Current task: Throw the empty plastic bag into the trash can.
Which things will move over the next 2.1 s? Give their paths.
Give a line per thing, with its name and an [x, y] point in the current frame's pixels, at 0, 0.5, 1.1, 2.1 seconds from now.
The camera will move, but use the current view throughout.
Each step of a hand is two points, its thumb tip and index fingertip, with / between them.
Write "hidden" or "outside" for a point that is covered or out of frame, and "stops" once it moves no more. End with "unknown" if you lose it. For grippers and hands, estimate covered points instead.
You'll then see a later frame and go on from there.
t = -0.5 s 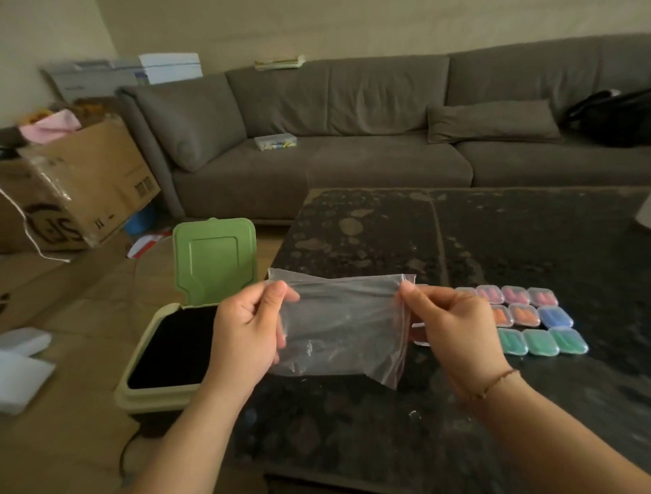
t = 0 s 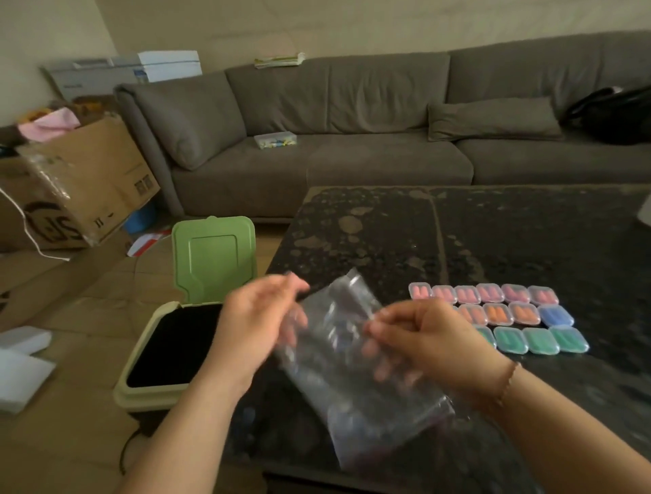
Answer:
clear plastic zip bag: [356, 372] [365, 312] [347, 342] [192, 326]
left hand: [297, 279]/[309, 283] [331, 301]/[341, 305] [313, 322]/[318, 325] [86, 304]/[87, 295]
right hand: [368, 326]/[365, 335] [401, 285]/[386, 291] [370, 319]/[369, 300] [204, 300]/[203, 305]

